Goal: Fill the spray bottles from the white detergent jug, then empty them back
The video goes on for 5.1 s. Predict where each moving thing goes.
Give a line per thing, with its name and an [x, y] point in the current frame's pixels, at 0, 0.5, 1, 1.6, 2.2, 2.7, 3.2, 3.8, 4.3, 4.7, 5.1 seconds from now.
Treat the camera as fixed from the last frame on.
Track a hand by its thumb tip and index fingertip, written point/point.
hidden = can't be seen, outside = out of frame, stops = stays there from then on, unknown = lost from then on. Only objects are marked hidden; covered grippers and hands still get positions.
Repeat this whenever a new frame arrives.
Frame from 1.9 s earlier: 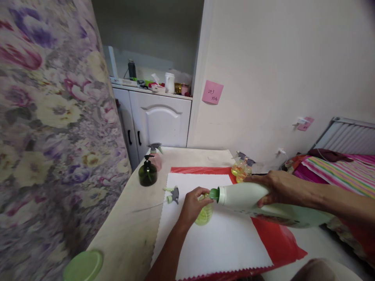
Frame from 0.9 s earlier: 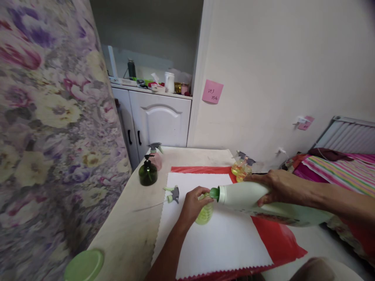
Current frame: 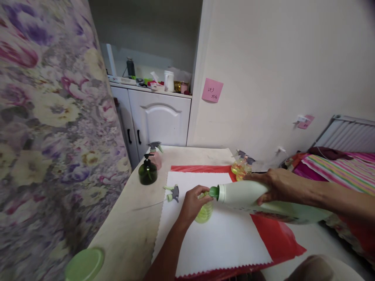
white detergent jug: [270, 202] [269, 202] [269, 201] [270, 201] [269, 201] [269, 201] [266, 210] [240, 183] [203, 169] stops
yellow-green spray bottle: [203, 211] [203, 211] [203, 211] [204, 211] [203, 211] [204, 210] [205, 210] [207, 205] [205, 203] stops
left hand: [212, 197]/[212, 193] [211, 198]/[212, 193] [212, 198]/[212, 193] [212, 198]/[212, 193] [211, 198]/[211, 192] [212, 197]/[212, 192] [211, 196]/[211, 192] [208, 198]/[211, 191] [207, 203]/[209, 192] stops
right hand: [256, 202]/[246, 182] [256, 201]/[245, 182] [256, 201]/[244, 181] [257, 201]/[243, 180] [257, 201]/[243, 181] [257, 201]/[243, 179] [258, 208]/[247, 187] [246, 174]/[244, 160] [212, 165]/[214, 154] [209, 167]/[212, 157] [221, 176]/[223, 166]

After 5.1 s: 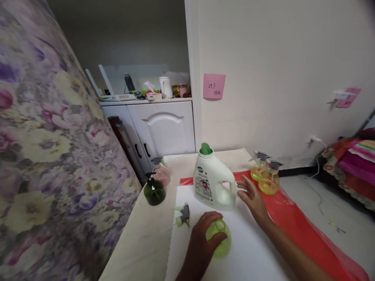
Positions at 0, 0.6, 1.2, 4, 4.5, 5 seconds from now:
yellow-green spray bottle: [219, 238] [219, 248] [257, 273] outside outside [262, 268]
grey and green spray head with tube: [183, 215] [183, 215] [184, 214] [206, 278] outside [258, 243]
left hand: [223, 236]/[223, 219] [220, 238]/[217, 216] [181, 227]/[186, 219] outside/[207, 278] outside [293, 266]/[261, 235]
right hand: [238, 193]/[240, 178] [217, 261]/[219, 219] outside/[249, 237] unknown

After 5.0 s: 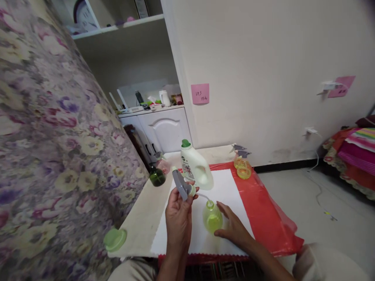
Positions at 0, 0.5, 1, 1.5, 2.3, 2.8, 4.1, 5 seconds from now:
yellow-green spray bottle: [213, 218] [215, 218] [215, 220] [216, 221] [222, 230] [224, 226] [221, 220] [219, 220]
grey and green spray head with tube: [183, 187] [202, 193] [207, 195] [204, 193] [206, 194] [203, 192] [198, 196] [199, 196]
left hand: [191, 192]/[185, 183] [208, 201]/[204, 192] [210, 204]/[208, 196] [210, 204]/[209, 195] [212, 204]/[211, 196] [209, 202]/[209, 193] [207, 204]/[205, 195] [207, 205]/[205, 197]
right hand: [215, 234]/[217, 202] [213, 233]/[214, 203] [212, 235]/[214, 203] [213, 237]/[214, 205] [224, 248]/[220, 212] [234, 221]/[222, 210] [232, 209]/[216, 215] [229, 210]/[216, 219]

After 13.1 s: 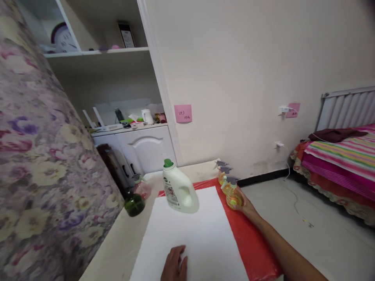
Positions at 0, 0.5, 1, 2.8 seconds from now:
dark green pump bottle: [134, 204] [134, 204] [134, 204] [152, 229]
left hand: [186, 256]/[186, 249] [186, 259]/[187, 250] [183, 274]/[190, 258] [158, 232]/[146, 223]
right hand: [233, 205]/[233, 187] [238, 204]/[241, 191] [212, 264]/[207, 247] unknown

